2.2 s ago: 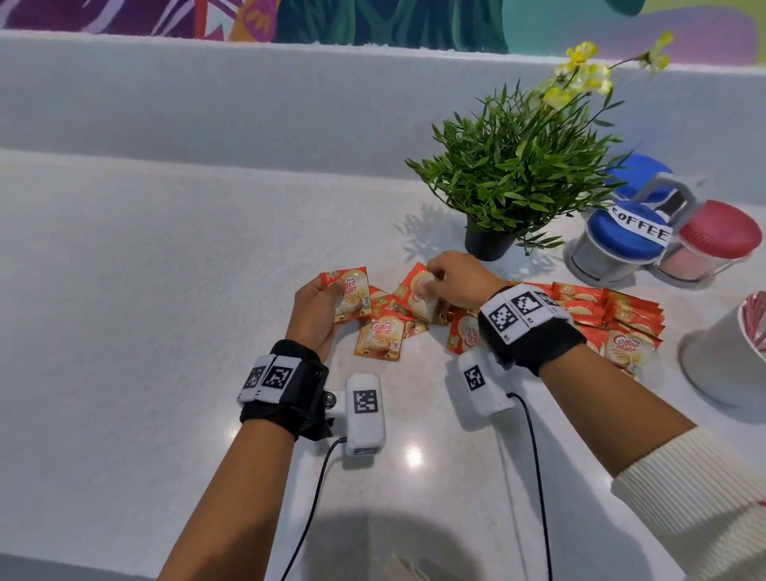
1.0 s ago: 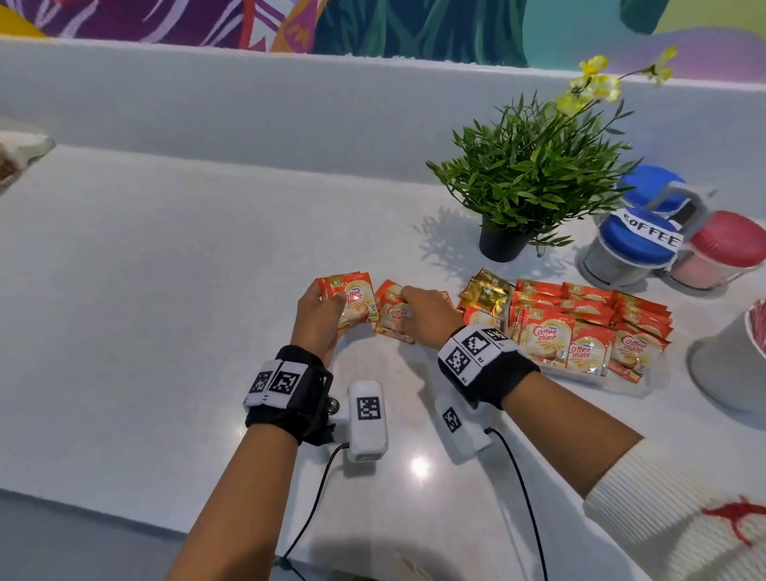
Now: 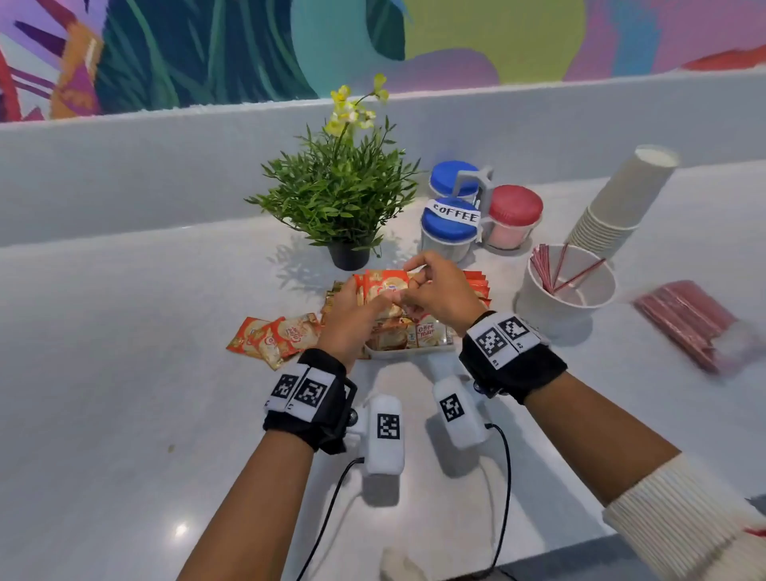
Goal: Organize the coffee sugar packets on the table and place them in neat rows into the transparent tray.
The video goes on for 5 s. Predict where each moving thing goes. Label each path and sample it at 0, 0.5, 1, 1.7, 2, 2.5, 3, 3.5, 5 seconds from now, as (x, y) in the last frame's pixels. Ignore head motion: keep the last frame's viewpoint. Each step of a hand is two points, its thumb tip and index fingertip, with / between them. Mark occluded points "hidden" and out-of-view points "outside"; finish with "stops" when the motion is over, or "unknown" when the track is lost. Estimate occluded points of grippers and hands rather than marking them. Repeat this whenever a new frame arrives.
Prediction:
small stack of orange Coffee-mate packets: (384, 289) (467, 265) (475, 296) (463, 314) (460, 319) (461, 321) (461, 321) hidden hidden
left hand: (393, 286)/(391, 280) (469, 270)/(457, 251) (478, 309)/(462, 278) (442, 342)/(426, 308) (437, 339)/(429, 309) (455, 332)/(437, 268) (410, 337)/(382, 282) (387, 357)/(356, 331) (398, 341)/(376, 276)
right hand: (388, 296)/(402, 273) (483, 296)/(488, 296) (476, 299)/(469, 288) (476, 312)/(464, 302) (470, 316)/(455, 304) (467, 328)/(456, 267) (462, 331)/(444, 267) (384, 342)/(362, 303) (426, 344)/(406, 280)

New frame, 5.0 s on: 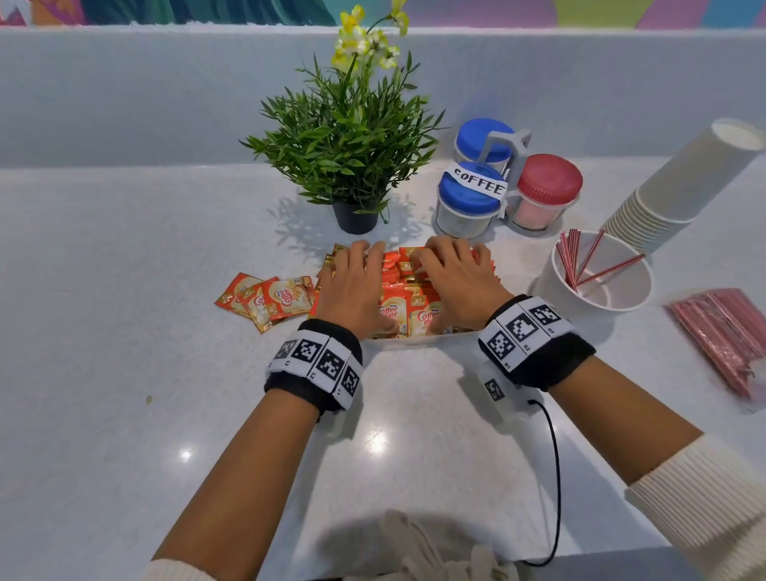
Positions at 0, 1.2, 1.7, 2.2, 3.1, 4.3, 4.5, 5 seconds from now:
orange Coffee-mate packet: (288, 297) (288, 297) (288, 297) (288, 297) hidden (219, 249) (197, 265) (195, 282)
orange Coffee-mate packet: (261, 308) (261, 308) (261, 308) (261, 308) (261, 308) (261, 308) (261, 303) (241, 268)
left hand: (396, 319)/(381, 245) (399, 330)/(389, 244) (409, 326)/(396, 237) (438, 317)/(422, 239) (322, 250)/(298, 220) (221, 254)/(229, 250) (202, 270)/(207, 263) (205, 295)/(209, 274)
right hand: (425, 326)/(413, 253) (448, 327)/(430, 232) (466, 314)/(449, 249) (465, 314)/(447, 251) (357, 265)/(349, 225) (258, 252)/(246, 251) (263, 305)/(278, 273) (250, 258)/(246, 256)

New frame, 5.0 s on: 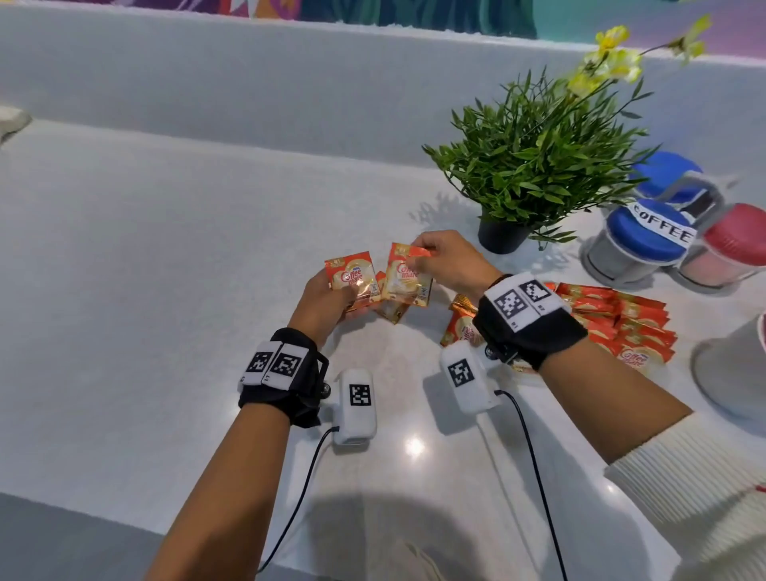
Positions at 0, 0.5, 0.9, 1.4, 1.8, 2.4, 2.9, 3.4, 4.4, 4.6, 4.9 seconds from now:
orange Coffee-mate packet: (407, 273) (355, 292) (342, 294) (405, 286) hidden hidden hidden hidden hidden hidden hidden
orange Coffee-mate packet: (389, 307) (389, 307) (389, 310) (447, 271) (570, 303) (671, 367) (655, 372) (653, 381) (656, 377) (656, 377) hidden
left hand: (356, 290)/(363, 270) (358, 286)/(365, 277) (345, 288)/(351, 283) (411, 276)/(425, 271) (562, 306)/(557, 272) (598, 372)/(606, 374) (579, 370)/(582, 375) (608, 376)/(596, 360) (614, 354)/(622, 316) (586, 329)/(594, 311) (553, 336)/(549, 303)
right hand: (406, 262)/(403, 259) (372, 264)/(379, 260) (387, 310)/(396, 287) (449, 275)/(446, 268) (559, 316)/(564, 311) (660, 360)/(671, 351) (658, 362)/(649, 346) (645, 375)/(654, 301) (641, 356)/(655, 289) (630, 366)/(617, 310) (589, 346)/(581, 312)

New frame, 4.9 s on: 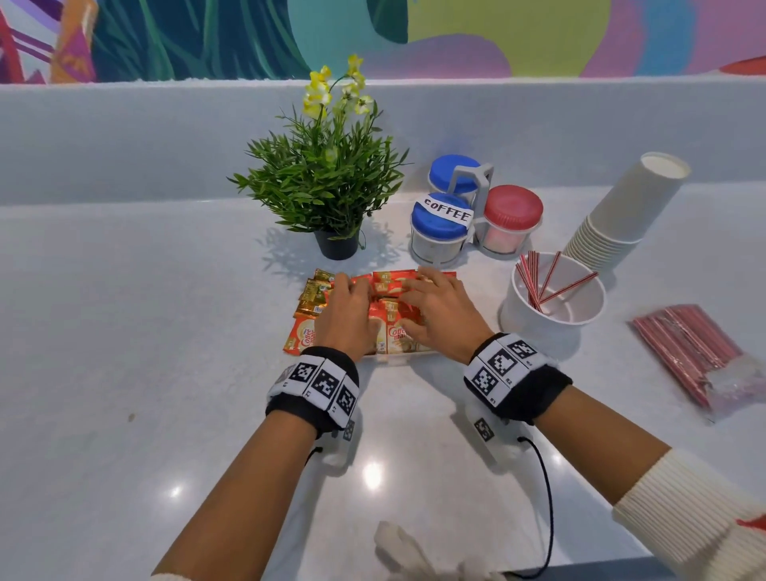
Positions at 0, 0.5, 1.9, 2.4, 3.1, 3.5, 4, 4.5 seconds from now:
gold-backed orange Coffee-mate packet: (314, 296) (314, 296) (314, 296) (318, 290) (260, 259) (227, 274) (206, 281) (206, 287)
left hand: (375, 319)/(369, 291) (349, 317)/(354, 313) (302, 283)/(298, 274) (322, 314)/(316, 273) (240, 236)/(268, 260) (225, 278)/(214, 257) (204, 286)/(208, 270) (205, 291)/(205, 275)
right hand: (399, 319)/(394, 293) (399, 311)/(389, 292) (331, 278)/(330, 261) (321, 303)/(333, 292) (284, 254)/(287, 261) (276, 260)/(275, 248) (298, 280)/(306, 269) (285, 285)/(308, 262)

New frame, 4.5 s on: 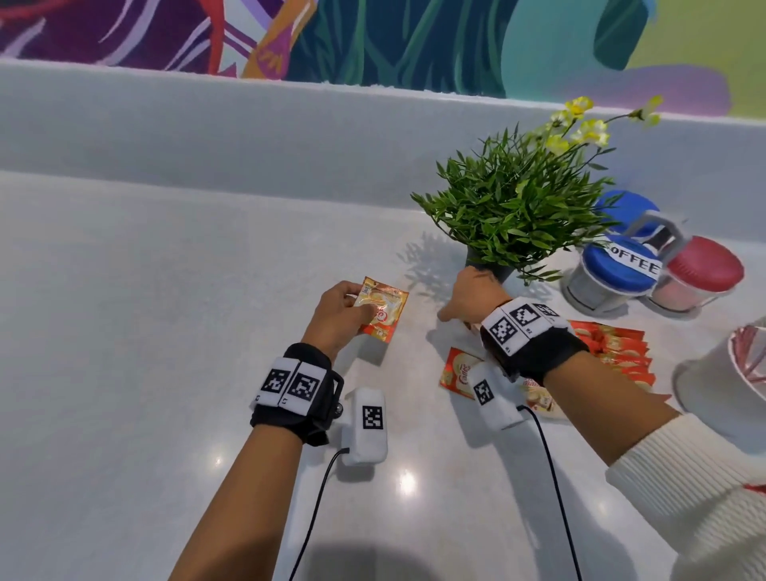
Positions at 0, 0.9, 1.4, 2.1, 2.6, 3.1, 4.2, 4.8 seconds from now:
gold-backed orange Coffee-mate packet: (381, 309) (520, 347) (499, 344) (492, 326) (468, 338) hidden hidden hidden
gold-backed orange Coffee-mate packet: hidden (506, 320) (520, 302) (498, 336) (476, 337) (411, 328) hidden hidden
orange Coffee-mate packet: (461, 373) (461, 373) (461, 373) (461, 373) (461, 373) (461, 373) (546, 347) (601, 332)
left hand: (371, 310)/(371, 293) (526, 336)/(524, 316) (492, 351)/(500, 322) (480, 313)/(494, 314) (466, 303)/(472, 328) (425, 340)/(428, 322) (550, 333)/(553, 332) (636, 357)/(625, 329)
right hand: (442, 313)/(463, 290) (522, 321)/(526, 317) (541, 307)/(553, 307) (518, 328)/(504, 308) (494, 330)/(492, 316) (461, 336)/(462, 324) (566, 359)/(563, 351) (635, 347)/(637, 330)

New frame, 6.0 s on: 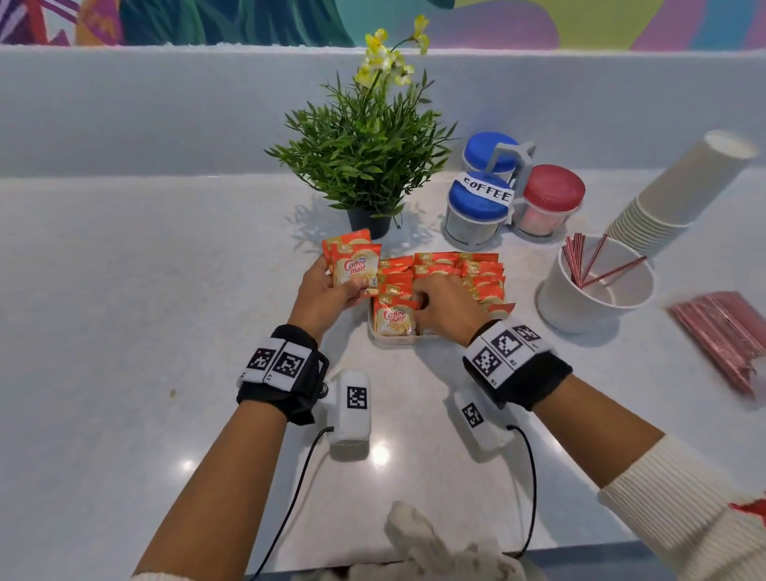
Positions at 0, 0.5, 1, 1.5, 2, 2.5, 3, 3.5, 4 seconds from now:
orange Coffee-mate packet: (356, 266) (401, 274) (431, 301) (436, 313) (440, 317) (440, 317) (440, 317) hidden hidden
left hand: (362, 279)/(353, 256) (404, 261)/(405, 261) (387, 298)/(393, 288) (380, 301)/(384, 289) (399, 317)/(393, 272) (398, 311)/(390, 278) (418, 326)/(397, 256) (451, 316)/(441, 247) (448, 317)/(423, 260)
right hand: (413, 312)/(416, 314) (414, 272)/(424, 267) (442, 288)/(442, 285) (446, 301)/(445, 292) (442, 314)/(441, 298) (438, 314)/(429, 290) (445, 324)/(427, 254) (492, 319)/(478, 239) (489, 320)/(475, 256)

